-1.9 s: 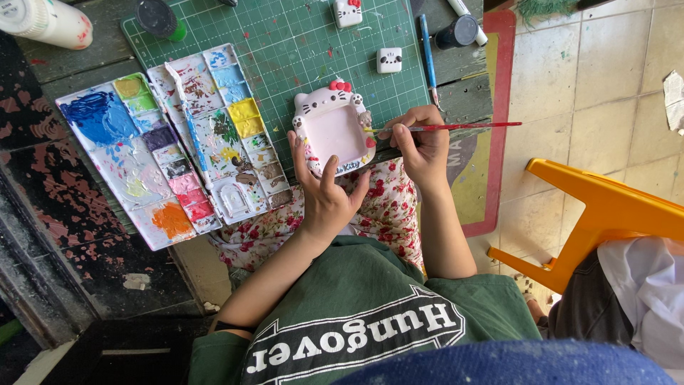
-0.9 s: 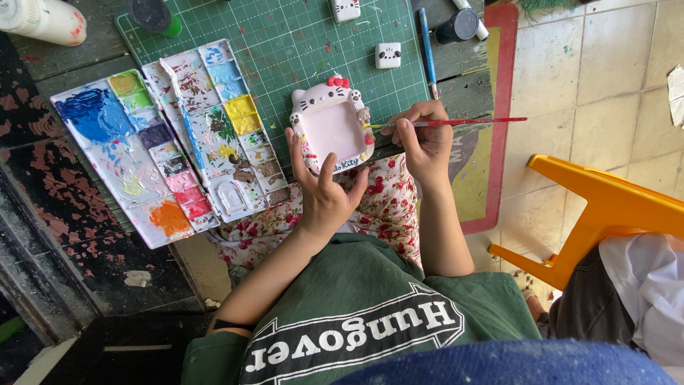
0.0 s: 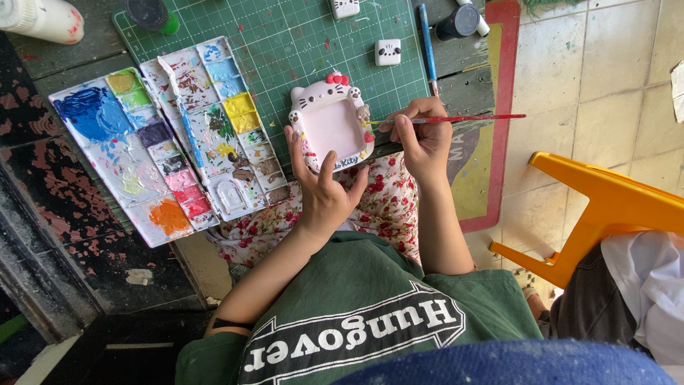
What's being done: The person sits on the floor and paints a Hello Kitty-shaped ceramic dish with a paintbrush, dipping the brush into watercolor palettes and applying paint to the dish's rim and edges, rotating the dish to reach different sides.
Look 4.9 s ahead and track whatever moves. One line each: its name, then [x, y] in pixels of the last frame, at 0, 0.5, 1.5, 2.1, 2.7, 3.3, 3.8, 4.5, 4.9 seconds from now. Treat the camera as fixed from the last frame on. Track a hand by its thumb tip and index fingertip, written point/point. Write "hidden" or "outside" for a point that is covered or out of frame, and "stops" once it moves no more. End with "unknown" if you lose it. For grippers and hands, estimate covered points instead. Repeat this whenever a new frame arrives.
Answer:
red-handled paintbrush: [446, 120] [447, 120] [468, 114] [452, 135] [447, 141] stops
left hand: [364, 167]/[330, 153] [365, 167]/[330, 153] [369, 195]/[314, 178] [352, 172]/[295, 103] stops
right hand: [401, 116]/[409, 113] [403, 115]/[410, 114] [440, 106]/[443, 107] [433, 125]/[432, 126] [409, 135]/[417, 131] unknown

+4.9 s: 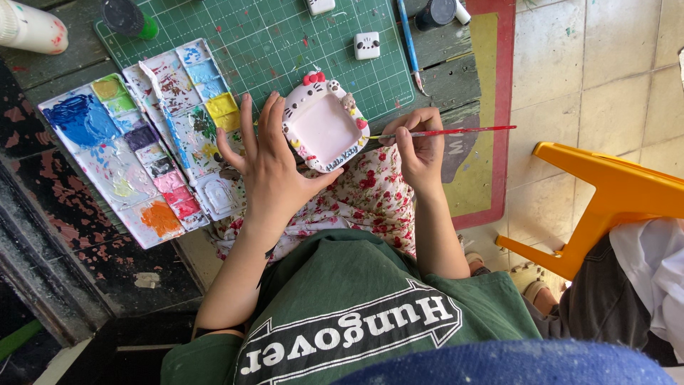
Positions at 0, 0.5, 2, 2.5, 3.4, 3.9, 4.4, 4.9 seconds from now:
pink Hello Kitty ceramic dish: [324, 124] [324, 124] [331, 129] [326, 134] [295, 196] stops
red-handled paintbrush: [441, 133] [441, 132] [426, 114] [422, 119] [415, 161] stops
left hand: [341, 166]/[278, 102] [341, 166]/[277, 101] [336, 190]/[256, 122] [265, 128]/[312, 101] [264, 212]/[277, 147] [274, 222]/[274, 152] [277, 222]/[275, 153] [282, 220]/[275, 155]
right hand: [400, 127]/[410, 123] [400, 127]/[410, 123] [416, 105]/[407, 105] [409, 112]/[401, 112] [372, 160]/[374, 155] stops

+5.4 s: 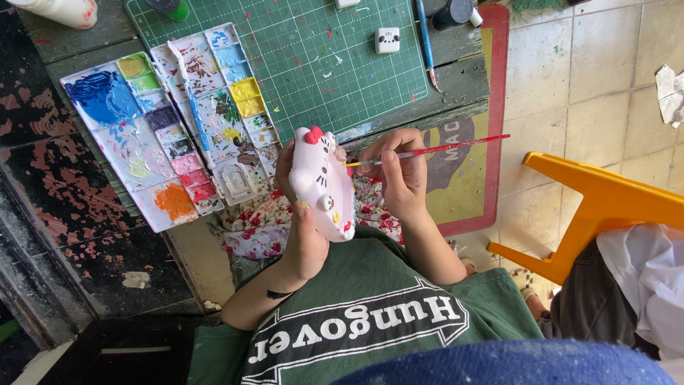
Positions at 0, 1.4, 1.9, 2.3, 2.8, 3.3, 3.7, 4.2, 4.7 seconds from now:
pink Hello Kitty ceramic dish: [322, 183] [310, 181] [299, 179] [303, 186] stops
red-handled paintbrush: [427, 151] [445, 163] [451, 151] [441, 130] [374, 101] [374, 102] [375, 101] [367, 101] [368, 101]
left hand: [301, 203]/[297, 140] [248, 175]/[310, 134] [234, 152]/[297, 118] [276, 151]/[340, 144] [270, 149]/[343, 161] [271, 150]/[342, 158] stops
right hand: [387, 151]/[389, 145] [410, 165]/[410, 159] [403, 166]/[408, 156] [372, 172]/[378, 168] [334, 169]/[350, 180] [336, 171]/[351, 181] [340, 167]/[352, 173] [333, 165]/[351, 175] [333, 164]/[352, 174]

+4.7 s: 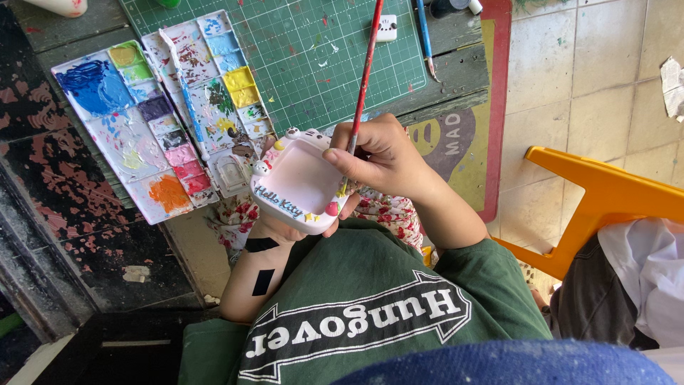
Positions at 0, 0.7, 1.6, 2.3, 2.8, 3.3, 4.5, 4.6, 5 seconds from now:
red-handled paintbrush: [363, 91] [373, 93] [374, 94] [450, 90] [444, 159] [437, 162] stops
left hand: [268, 142]/[335, 148] [268, 142]/[334, 147] [269, 140]/[337, 150] [255, 142]/[311, 115] [242, 185]/[275, 114] [244, 196]/[279, 121] [241, 206]/[279, 120] stops
right hand: [328, 155]/[347, 165] [334, 146]/[350, 162] [331, 150]/[349, 163] [440, 108]/[418, 129] [421, 159]/[417, 153] [400, 165]/[398, 162] stops

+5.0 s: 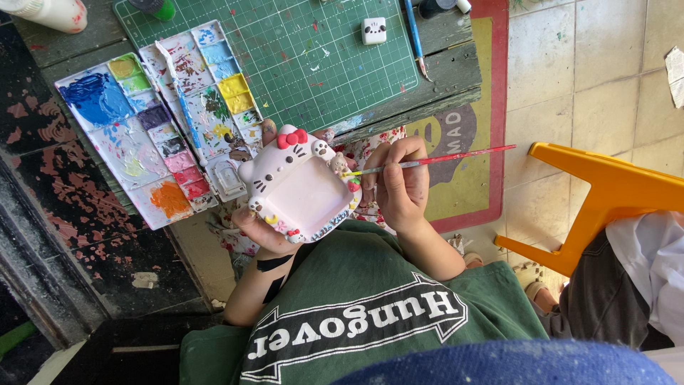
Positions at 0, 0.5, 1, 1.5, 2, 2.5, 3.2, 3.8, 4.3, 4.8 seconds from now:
pink Hello Kitty ceramic dish: [301, 187] [302, 187] [302, 187] [303, 186] [302, 185] [299, 181] [296, 168] [289, 151] [287, 166] [279, 172]
red-handled paintbrush: [432, 160] [434, 163] [436, 164] [432, 164] [431, 162] [429, 160] [453, 132] [440, 108] [434, 106] [434, 103]
left hand: [235, 208]/[273, 125] [235, 209]/[275, 122] [237, 212]/[277, 125] [242, 211]/[279, 132] [238, 205]/[274, 123] [240, 195]/[275, 125] [241, 175]/[288, 110] [230, 157]/[274, 106] [222, 184]/[278, 118] [211, 193]/[270, 119]
right hand: [393, 166]/[393, 161] [392, 167]/[393, 162] [392, 166]/[393, 161] [395, 167]/[395, 164] [391, 165]/[391, 160] [393, 162]/[391, 158] [438, 119]/[430, 119] [425, 75]/[417, 75] stops

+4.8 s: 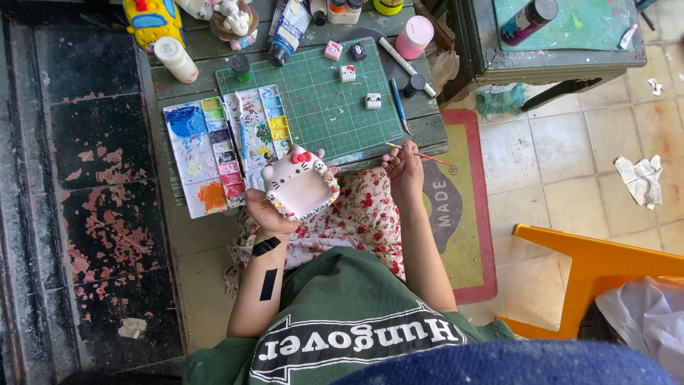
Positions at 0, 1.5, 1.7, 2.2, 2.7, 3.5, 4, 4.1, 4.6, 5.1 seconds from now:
pink Hello Kitty ceramic dish: [300, 185] [297, 198] [300, 202] [304, 204] [305, 203] [306, 204] [304, 205] [304, 205] [304, 204] [311, 201]
red-handled paintbrush: [418, 154] [400, 192] [401, 192] [404, 193] [407, 189] [405, 188] [405, 189] [405, 189] [404, 189] [411, 185]
left hand: [250, 189]/[299, 149] [249, 201]/[285, 156] [257, 212]/[289, 165] [263, 217]/[289, 172] [264, 217]/[291, 164] [264, 215]/[292, 162] [260, 217]/[291, 165] [260, 217]/[289, 167] [261, 216]/[286, 168] [266, 209]/[293, 182]
right hand: [411, 135]/[404, 135] [360, 191]/[369, 190] [361, 191]/[369, 189] [364, 191]/[373, 189] [368, 187]/[376, 185] [366, 188]/[373, 186] [365, 187]/[373, 187] [366, 186]/[373, 185] [369, 189]/[376, 187] [375, 184]/[382, 180]

